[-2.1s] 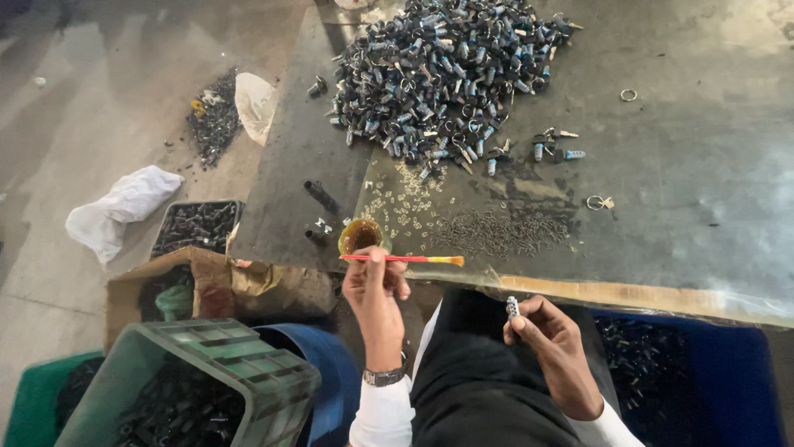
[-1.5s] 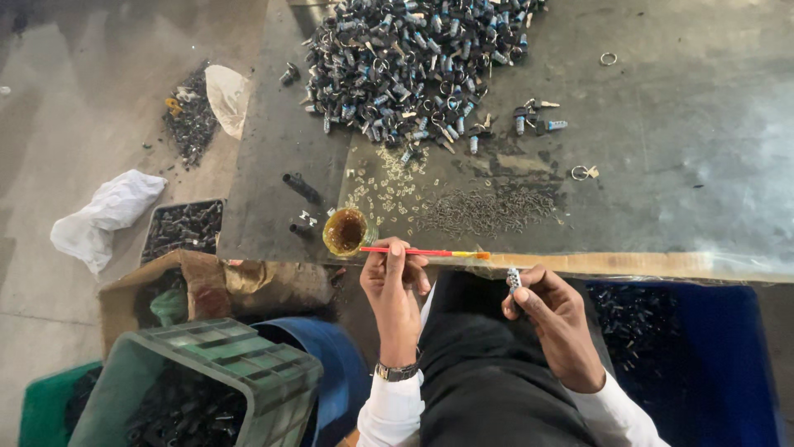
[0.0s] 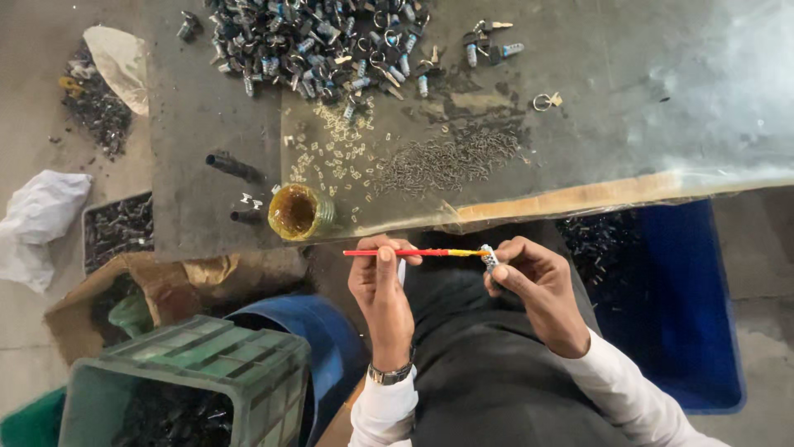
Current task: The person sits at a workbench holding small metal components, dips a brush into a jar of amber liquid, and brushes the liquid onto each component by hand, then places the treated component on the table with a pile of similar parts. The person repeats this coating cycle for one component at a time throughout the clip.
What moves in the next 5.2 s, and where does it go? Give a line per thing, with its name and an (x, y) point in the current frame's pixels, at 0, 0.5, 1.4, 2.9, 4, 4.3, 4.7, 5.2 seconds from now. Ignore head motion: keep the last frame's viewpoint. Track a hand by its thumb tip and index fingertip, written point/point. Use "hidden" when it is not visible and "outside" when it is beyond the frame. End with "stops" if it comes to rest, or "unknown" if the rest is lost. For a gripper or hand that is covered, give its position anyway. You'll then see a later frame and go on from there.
red-handled paintbrush: (416, 252) (399, 263) (260, 251) stops
metal lock cylinder with black key: (471, 50) (471, 50) (471, 50) (499, 272) (511, 294) (518, 291) (537, 273) (521, 257)
left hand: (386, 248)/(397, 247) (367, 259)/(375, 256) (363, 275)/(368, 268) (492, 280)/(489, 269) (501, 214)/(498, 186) (550, 206)/(538, 162) (529, 220)/(530, 205) (494, 260)/(493, 254)
right hand: (497, 269)/(499, 266) (493, 273)/(496, 272) (609, 251)/(630, 228) (511, 269)/(511, 265) (517, 296)/(509, 305) (513, 297)/(513, 298) (535, 276)/(531, 274) (529, 263)/(520, 263)

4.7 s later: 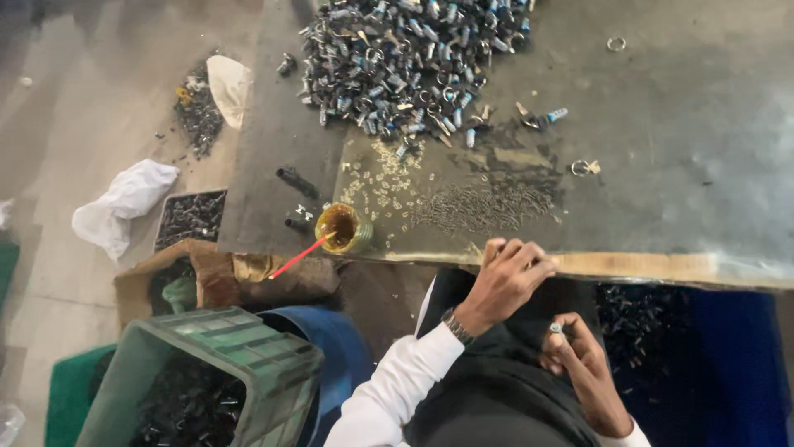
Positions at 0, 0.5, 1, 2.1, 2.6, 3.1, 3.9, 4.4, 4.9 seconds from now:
red-handled paintbrush: (303, 255) (303, 255) (303, 255) (303, 255) (303, 255) (303, 255) (304, 255) (347, 288) (401, 290)
metal lock cylinder with black key: (556, 330) (541, 311) (544, 302) (487, 294) (491, 295) (494, 320) (485, 319) (466, 293) (479, 292)
left hand: (554, 276)/(558, 261) (513, 308)/(513, 302) (509, 303)/(511, 297) (483, 296)/(481, 288) (487, 294)/(483, 288) (405, 279)/(402, 268) (305, 260)/(303, 257) (309, 301)/(323, 294) (360, 291)/(373, 286)
right hand: (554, 334)/(551, 332) (551, 320)/(542, 318) (551, 312)/(544, 310) (501, 309)/(497, 305) (505, 308)/(506, 300) (508, 328)/(508, 321) (499, 329)/(500, 325) (483, 301)/(479, 298) (491, 302)/(486, 293)

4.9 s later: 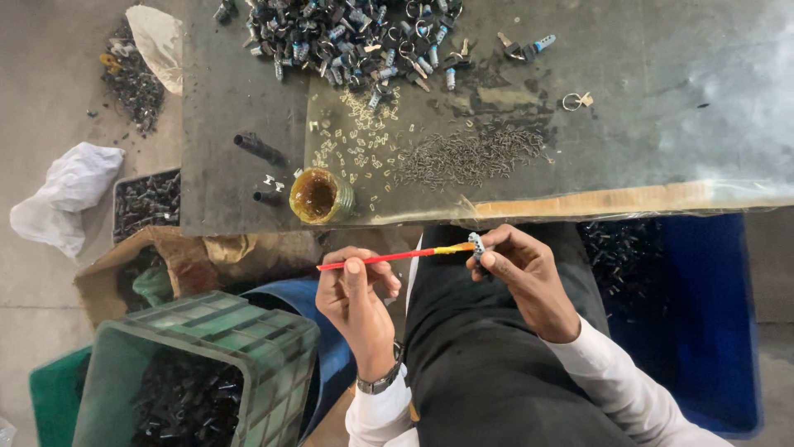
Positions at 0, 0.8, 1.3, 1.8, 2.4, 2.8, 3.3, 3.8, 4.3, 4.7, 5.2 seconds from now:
red-handled paintbrush: (396, 256) (383, 257) (275, 228) stops
metal lock cylinder with black key: (478, 248) (482, 251) (614, 242) hidden hidden hidden hidden hidden hidden hidden hidden
metal lock cylinder with black key: (541, 45) (541, 45) (541, 45) (533, 48) (603, 211) (530, 281) (552, 265) (562, 237) (560, 222) (553, 224) (547, 213)
left hand: (351, 262)/(363, 255) (336, 263)/(350, 260) (250, 278)/(233, 275) (512, 58)/(506, 44) (616, 201)/(610, 179) (525, 171)/(545, 151) (543, 221)/(541, 199) (519, 210)/(516, 205) (526, 226)/(522, 220) (519, 224)/(516, 219) (516, 212)/(513, 210)
right hand: (488, 256)/(482, 248) (491, 258)/(483, 252) (609, 242)/(613, 233) (607, 247)/(622, 229) (591, 246)/(578, 237) (521, 287)/(512, 284) (561, 267)/(544, 262) (542, 240)/(536, 234) (540, 228)/(532, 221) (534, 226)/(535, 217) (528, 218)/(537, 208)

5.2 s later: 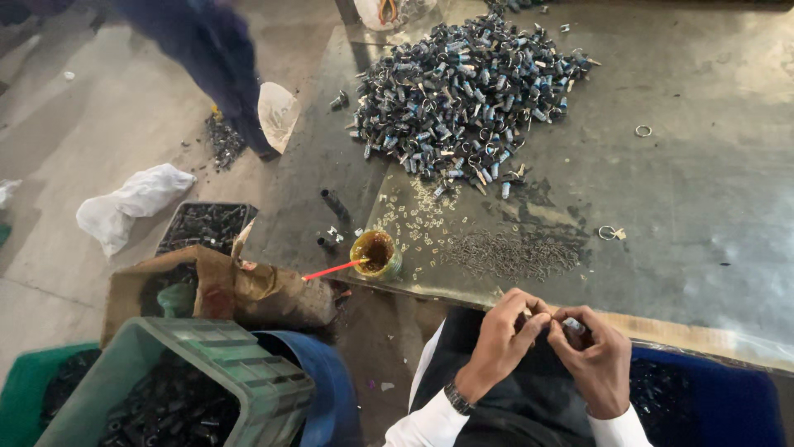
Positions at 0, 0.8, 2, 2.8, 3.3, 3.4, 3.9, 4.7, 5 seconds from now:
red-handled paintbrush: (336, 268) (336, 268) (336, 268) (336, 268) (329, 283) (358, 296) (436, 325) (425, 326) (376, 308)
metal lock cylinder with black key: (572, 327) (618, 303) (529, 390) (515, 437) (503, 386) (498, 377) (502, 370) (497, 373) (511, 382)
left hand: (544, 315)/(541, 313) (508, 322)/(504, 323) (520, 373)/(518, 364) (465, 355)/(469, 366) (309, 291)/(313, 288) (329, 298)/(336, 297) (415, 317)/(418, 318) (400, 319)/(406, 319) (351, 307)/(357, 305)
right hand: (554, 326)/(563, 319) (578, 298)/(598, 288) (523, 398)/(537, 385) (514, 441)/(518, 420) (506, 386)/(502, 370) (506, 377)/(501, 362) (514, 369)/(511, 356) (507, 373)/(506, 359) (523, 380)/(519, 365)

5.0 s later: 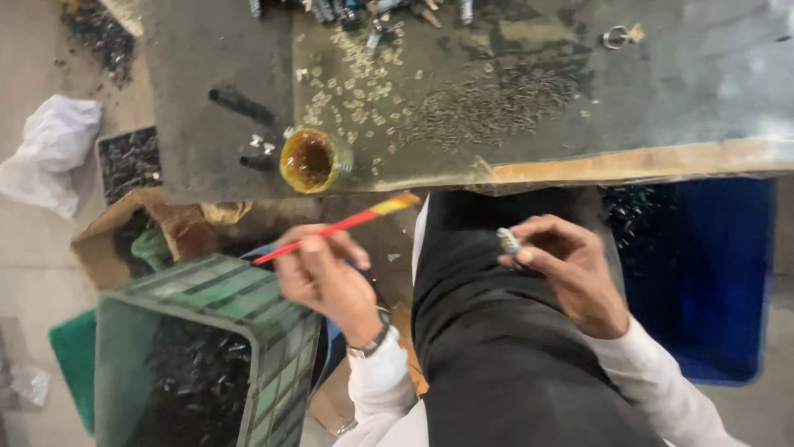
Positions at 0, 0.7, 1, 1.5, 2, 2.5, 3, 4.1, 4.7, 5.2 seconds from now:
red-handled paintbrush: (337, 228) (254, 182) stops
metal lock cylinder with black key: (466, 10) (466, 10) outside (561, 239) (583, 230) (545, 225) (540, 229) (546, 215) (549, 209) (549, 216)
left hand: (306, 241)/(314, 232) (445, 97)/(436, 90) outside (579, 173)/(581, 149) (540, 184)/(544, 168) (609, 365)/(628, 346) (616, 397)/(574, 386) (494, 225)/(495, 220) (498, 228)/(499, 222) (483, 218)/(486, 213)
right hand: (521, 253)/(515, 237) (635, 210)/(653, 189) (571, 237)/(573, 225) (539, 236)/(528, 242) (589, 235)/(561, 242) (558, 240)/(569, 262) (547, 226)/(526, 241) (557, 212)/(535, 215) (558, 209)/(546, 211) (554, 223)/(547, 218)

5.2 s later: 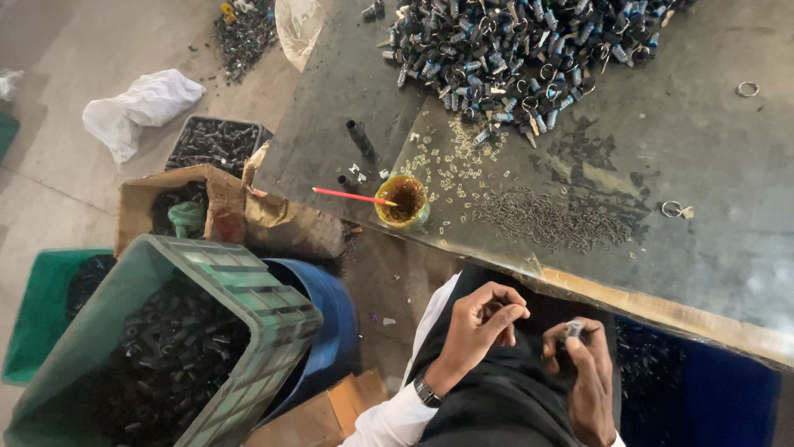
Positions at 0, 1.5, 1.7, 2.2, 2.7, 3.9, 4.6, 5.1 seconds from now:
red-handled paintbrush: (355, 196) (355, 196) (355, 196) (355, 196) (355, 196) (373, 173) (367, 179) (339, 199)
metal lock cylinder with black key: (572, 332) (540, 336) (541, 337) (536, 339) (539, 339) (536, 333) stops
left hand: (517, 307)/(519, 305) (527, 334)/(525, 323) (532, 332)/(530, 322) (531, 337)/(526, 332) (386, 255)/(380, 250) (368, 170)/(364, 166) (368, 180)/(362, 175) (326, 193)/(328, 191)
right hand: (574, 340)/(568, 333) (538, 349)/(547, 343) (534, 348)/(546, 342) (534, 355)/(544, 345) (537, 352)/(539, 343) (534, 347)/(536, 338) stops

